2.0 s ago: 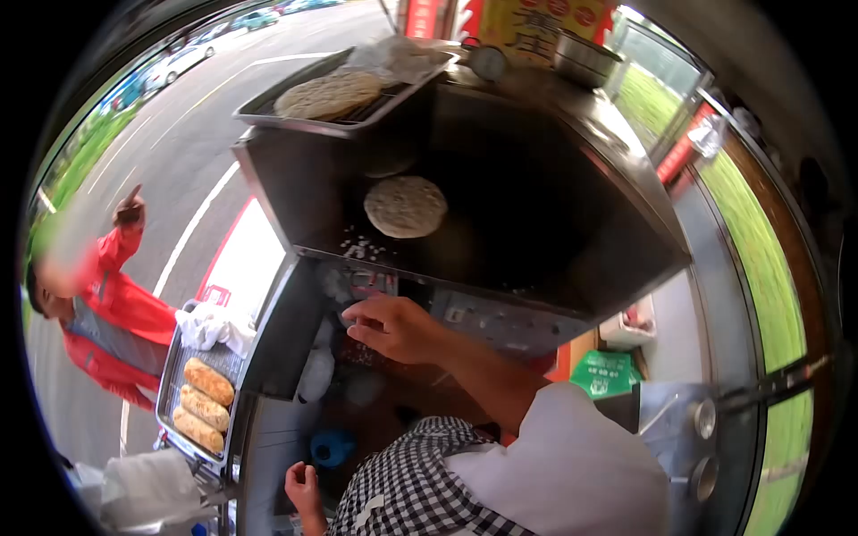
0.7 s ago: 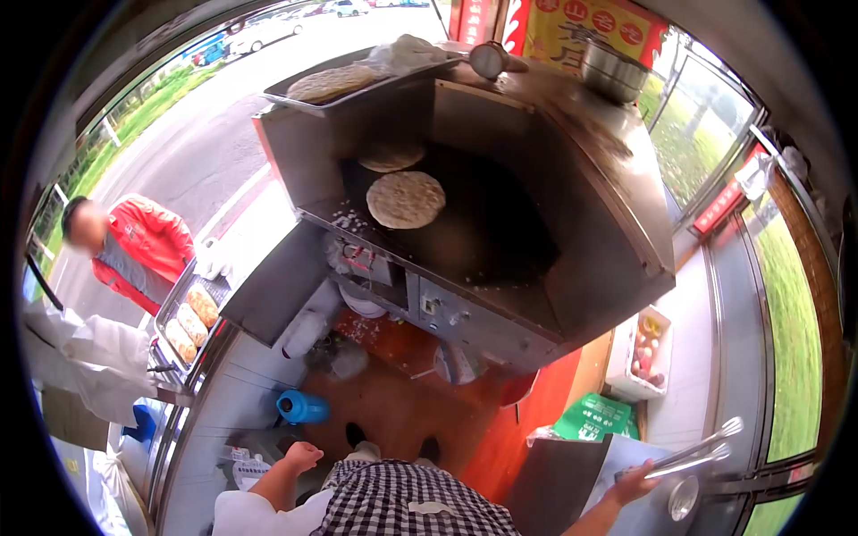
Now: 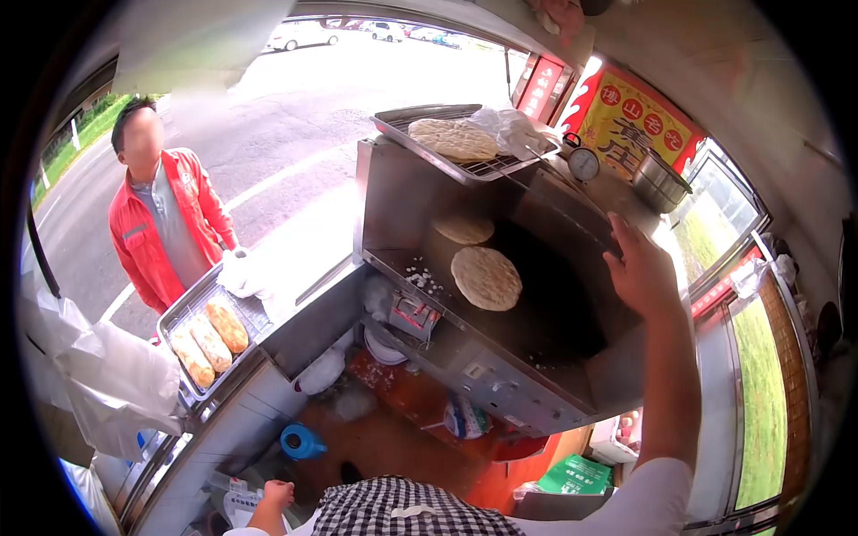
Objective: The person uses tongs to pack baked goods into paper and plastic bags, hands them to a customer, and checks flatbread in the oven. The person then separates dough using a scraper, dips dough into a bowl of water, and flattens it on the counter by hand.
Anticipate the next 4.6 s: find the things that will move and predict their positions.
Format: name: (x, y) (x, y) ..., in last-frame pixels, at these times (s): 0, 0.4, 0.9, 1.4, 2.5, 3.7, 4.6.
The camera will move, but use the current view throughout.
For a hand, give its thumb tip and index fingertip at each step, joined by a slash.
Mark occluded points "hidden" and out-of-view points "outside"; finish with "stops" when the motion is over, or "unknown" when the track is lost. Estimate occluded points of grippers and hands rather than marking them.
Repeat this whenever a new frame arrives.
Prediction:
metal tongs: (570, 204) (527, 165) (502, 144) (538, 154) (507, 137) (244, 329) (204, 383)
round golden flatbread stack: (453, 138) (453, 138) (453, 138) (450, 133) (457, 86) (252, 289) (253, 288)
left hand: (293, 486)/(293, 488) (289, 479)/(288, 482) (326, 468)/(327, 471) (320, 481)/(321, 484) (311, 486)/(313, 490) outside outside
right hand: (612, 255)/(615, 215) (578, 203)/(571, 168) (554, 180)/(541, 159) (585, 189)/(576, 163) (544, 187)/(542, 180) (300, 333)/(299, 334) (259, 392)/(257, 395)

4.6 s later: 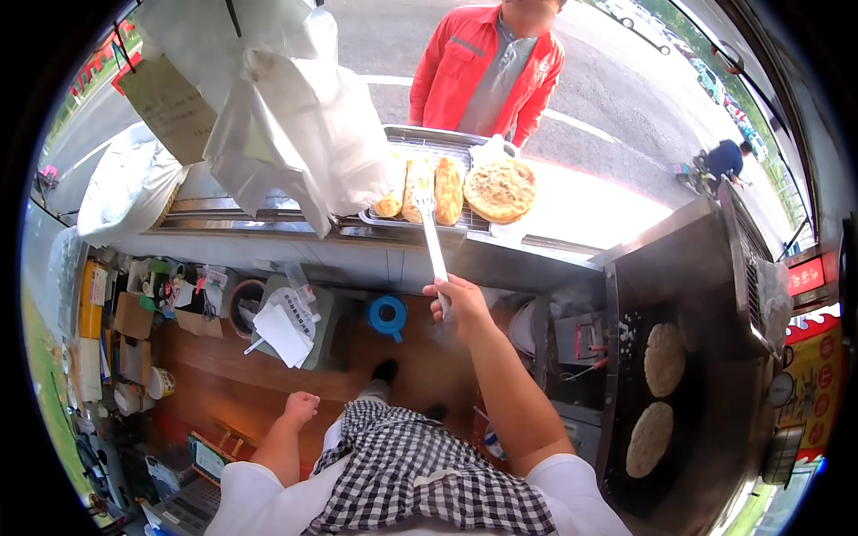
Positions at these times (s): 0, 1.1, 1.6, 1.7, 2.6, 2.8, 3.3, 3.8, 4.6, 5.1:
metal tongs: (434, 249) (553, 389) (547, 392) (542, 387) (468, 294) (453, 264) (417, 242) (414, 240) (454, 267) (493, 270)
left hand: (318, 399)/(317, 404) (359, 378)/(354, 381) (350, 391)/(345, 394) (348, 381)/(344, 384) (319, 356)/(318, 361) (306, 355)/(305, 359) (300, 371)/(300, 376) (323, 390)/(324, 392) (315, 357)/(315, 362) (316, 362)/(314, 366)
right hand: (438, 282)/(431, 279) (548, 437)/(537, 425) (540, 434)/(529, 430) (535, 425)/(524, 422) (470, 333)/(461, 325) (452, 295)/(445, 288) (417, 264)/(411, 263) (420, 265)/(413, 267) (460, 305)/(449, 303) (490, 302)/(480, 301)

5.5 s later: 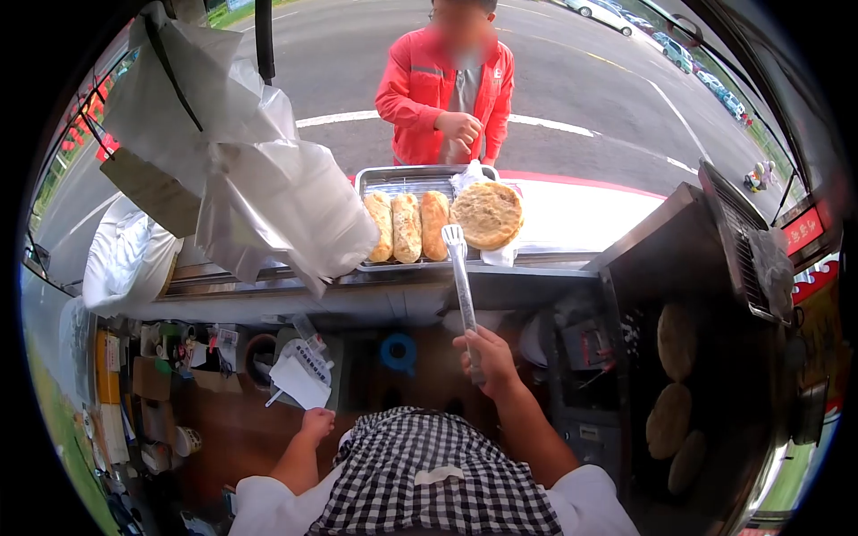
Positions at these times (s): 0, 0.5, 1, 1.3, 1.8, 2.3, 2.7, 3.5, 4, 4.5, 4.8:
metal tongs: (464, 300) (442, 298) (443, 295) (446, 296) (452, 274) (537, 274) (526, 275) (607, 359) (660, 383) (640, 417) (615, 426)
round pale flatbread: hidden hidden hidden hidden hidden (689, 321) (689, 321) (689, 321) (694, 330) (684, 352) (653, 355)
left hand: (334, 414)/(334, 417) (337, 406)/(334, 411) (337, 435)/(333, 434) (339, 433)/(337, 433) (342, 403)/(338, 398) (336, 436)/(335, 435) (332, 441)/(334, 442) (323, 389)/(324, 391) (341, 385)/(337, 388) (339, 392)/(338, 394) (348, 382)/(348, 384)
right hand: (470, 332)/(461, 331) (450, 333)/(445, 332) (451, 334)/(447, 332) (455, 336)/(450, 334) (458, 319)/(460, 314) (532, 291)/(528, 294) (526, 299)/(521, 296) (581, 391)/(577, 384) (645, 392)/(638, 388) (627, 427)/(630, 416) (591, 454)/(593, 438)

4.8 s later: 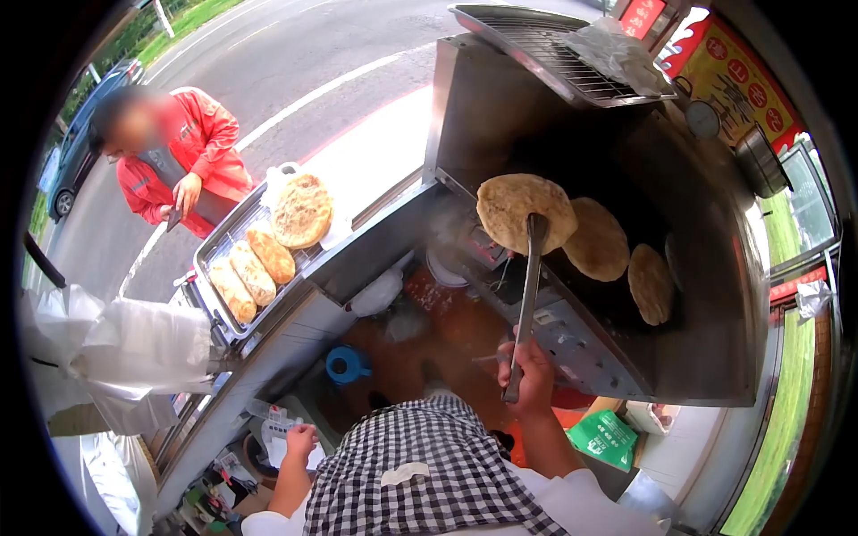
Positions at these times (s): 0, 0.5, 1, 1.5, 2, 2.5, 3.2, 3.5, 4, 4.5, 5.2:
metal tongs: (527, 306) (370, 246) (334, 261) (250, 269) (251, 270) (261, 279) (262, 290) (269, 292) (259, 284) (244, 287) (257, 310)
round pale flatbread: (526, 213) (323, 193) (291, 216) (300, 215) stops
left hand: (314, 427)/(316, 428) (322, 441)/(323, 443) (347, 465)/(348, 467) (329, 476)/(330, 477) (328, 490)/(331, 490) (320, 480)/(320, 481) (330, 487)/(331, 488) (324, 480)/(326, 481) (325, 480)/(327, 482) (329, 489)/(331, 490) (318, 478)/(319, 479)
right hand: (523, 345)/(516, 329) (383, 272)/(375, 270) (349, 289)/(347, 286) (260, 298)/(275, 285) (263, 310)/(270, 269) (278, 316)/(287, 279) (285, 321)/(290, 324) (290, 314)/(293, 324) (279, 309)/(279, 318) (251, 324)/(264, 302) (276, 336)/(281, 304)

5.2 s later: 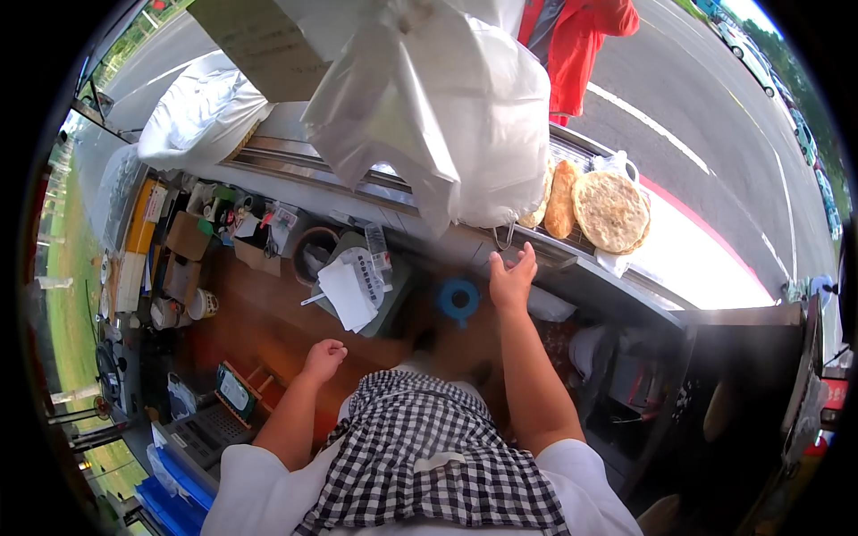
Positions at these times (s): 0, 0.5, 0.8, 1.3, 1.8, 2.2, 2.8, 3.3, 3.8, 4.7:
small white paper bag: (347, 295) (347, 295) (347, 295) (347, 295) (347, 295) (346, 291) (344, 290) (348, 294) (348, 285) (393, 302)
left hand: (345, 350)/(343, 349) (393, 386)/(393, 372) (403, 422)/(402, 406) (366, 390)/(360, 370) (345, 294)/(336, 294) (349, 297)/(344, 297) (345, 293)/(339, 290) (342, 292)/(342, 290) (339, 282)/(338, 281) (383, 307)/(381, 305)
right hand: (494, 255)/(529, 244) (463, 365)/(460, 352) (444, 403)/(445, 393) (414, 408)/(419, 407) (459, 335)/(466, 333) (468, 346)/(471, 346) (467, 343)/(470, 343) (454, 340)/(458, 340) (444, 328)/(448, 328) (483, 236)/(521, 217)

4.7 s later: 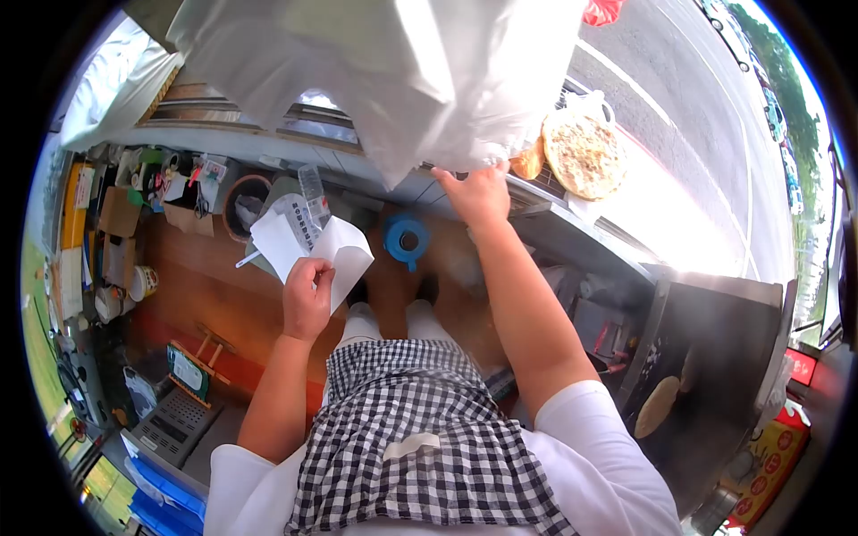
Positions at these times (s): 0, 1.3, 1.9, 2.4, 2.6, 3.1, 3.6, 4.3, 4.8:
metal tongs: hidden (515, 319) (512, 306) (553, 231) (549, 225) (554, 214) (561, 175) (567, 180) (571, 189)
small white paper bag: (341, 260) (437, 212) (400, 213) (379, 216) (370, 232) (367, 236) (364, 240) (379, 240) (383, 242)
left hand: (329, 271)/(327, 268) (424, 217)/(429, 215) (380, 203)/(381, 200) (366, 222)/(365, 218) (357, 236)/(356, 233) (357, 244)/(356, 240) (354, 248)/(353, 245) (370, 248)/(368, 243) (374, 249)/(372, 247)
right hand: (445, 176)/(490, 154) (553, 396)/(547, 373) (575, 375)/(559, 358) (580, 294)/(567, 294) (572, 286)/(562, 286) (572, 274)/(560, 274) (589, 229)/(578, 234) (610, 235)/(607, 250) (617, 244)/(609, 259)

